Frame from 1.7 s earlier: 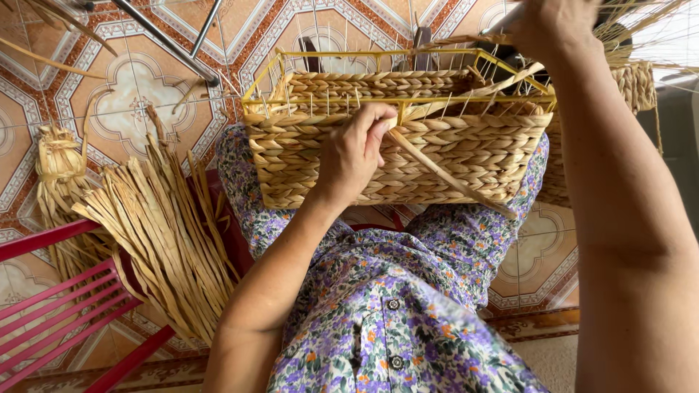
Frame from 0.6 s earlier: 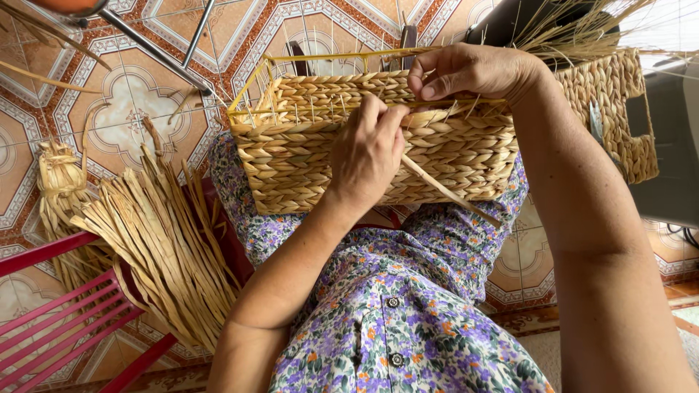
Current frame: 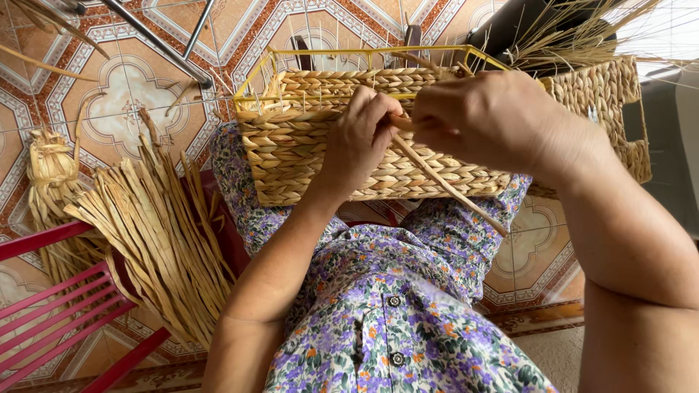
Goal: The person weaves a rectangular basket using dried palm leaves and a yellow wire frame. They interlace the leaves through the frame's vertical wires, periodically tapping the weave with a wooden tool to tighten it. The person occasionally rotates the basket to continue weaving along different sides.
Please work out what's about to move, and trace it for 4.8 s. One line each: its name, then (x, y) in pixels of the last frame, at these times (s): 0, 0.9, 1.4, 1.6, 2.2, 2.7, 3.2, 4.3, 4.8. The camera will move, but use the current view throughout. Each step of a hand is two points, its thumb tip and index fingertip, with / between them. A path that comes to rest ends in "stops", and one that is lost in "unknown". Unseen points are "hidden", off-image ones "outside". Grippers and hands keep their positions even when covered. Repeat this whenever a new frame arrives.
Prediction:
long dried leaf weaving strand: (421, 122) (481, 163) (426, 125) (420, 128) (423, 139) (426, 150) (449, 180) (490, 123) (470, 130)
short dried leaf weaving strand: (448, 187) (441, 185) (423, 167) (432, 180) (484, 153) (491, 102) (461, 129) (435, 161) (443, 170)
left hand: (400, 121)/(393, 114) (372, 154)/(372, 130) (357, 140)/(373, 116) (356, 137)/(380, 115) (378, 126)/(404, 117) (402, 104)/(400, 109) (407, 113)/(413, 105) (413, 121)/(418, 111) (426, 101)/(425, 105)
right hand: (429, 127)/(442, 120) (575, 223)/(568, 212) (425, 134)/(435, 122) (430, 138)/(441, 131) (468, 158)/(464, 147) (410, 132)/(409, 126) (468, 136)/(485, 133) (440, 131)/(455, 92) (466, 132)/(484, 107)

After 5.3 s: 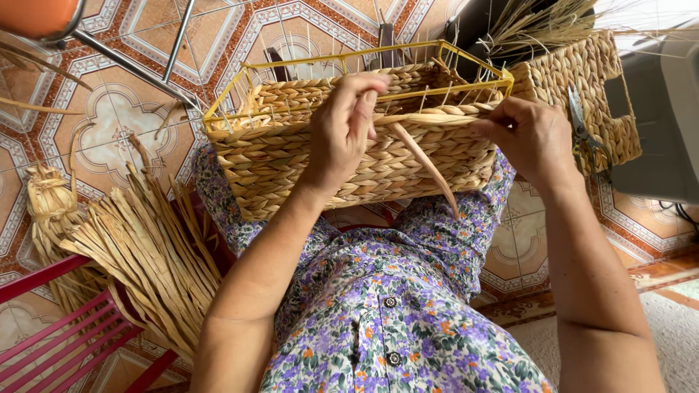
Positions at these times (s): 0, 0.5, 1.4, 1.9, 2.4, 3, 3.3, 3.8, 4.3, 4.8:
long dried leaf weaving strand: (459, 120) (439, 117) (455, 155) (451, 140) (535, 121) (515, 85) (556, 88) (499, 128) (466, 118) (467, 134)
short dried leaf weaving strand: (429, 167) (482, 130) (456, 119) (468, 114) (473, 125) (483, 114) (470, 113) (466, 136) (472, 95) (480, 108)
left hand: (374, 96)/(381, 94) (420, 124)/(421, 115) (414, 113)/(418, 110) (416, 98)/(411, 92) (425, 117)/(423, 113) (421, 104)/(422, 102) (437, 110)/(440, 107) (432, 105)/(434, 97) (449, 103)/(443, 102) (448, 100)/(451, 102)
right hand: (477, 126)/(493, 123) (462, 134)/(459, 126) (475, 123)/(496, 126) (462, 156)/(464, 149) (524, 116)/(514, 116) (441, 118)/(446, 121) (483, 130)/(493, 106) (510, 139)/(519, 124) (481, 119)/(480, 102) (477, 110)/(492, 98)

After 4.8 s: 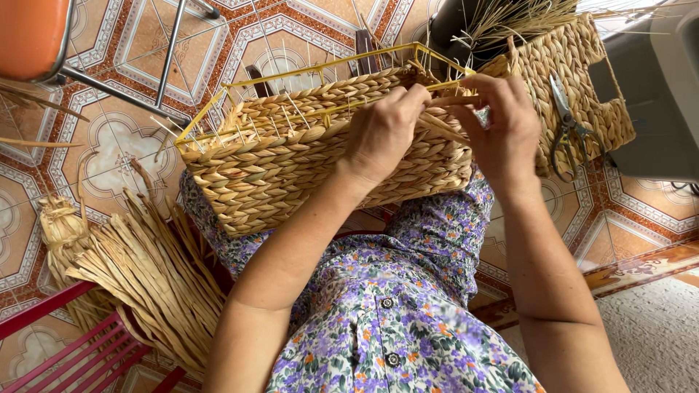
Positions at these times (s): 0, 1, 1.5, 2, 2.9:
woven basket with yellow wire frame: (330, 141) (327, 155) stops
long dried leaf weaving strand: (446, 129) (445, 161) stops
short dried leaf weaving strand: (453, 102) (430, 116) stops
flat dried leaf strip: hidden hidden (130, 259) (135, 252) (106, 209)
left hand: (422, 96)/(425, 98) (139, 226)/(131, 223) (160, 278)/(158, 275) (156, 270)/(152, 268) (115, 241)/(110, 236)
right hand: (451, 104)/(465, 90) (494, 170)/(495, 171) (501, 148)/(493, 149) (488, 158)/(485, 158) (487, 148)/(480, 145)

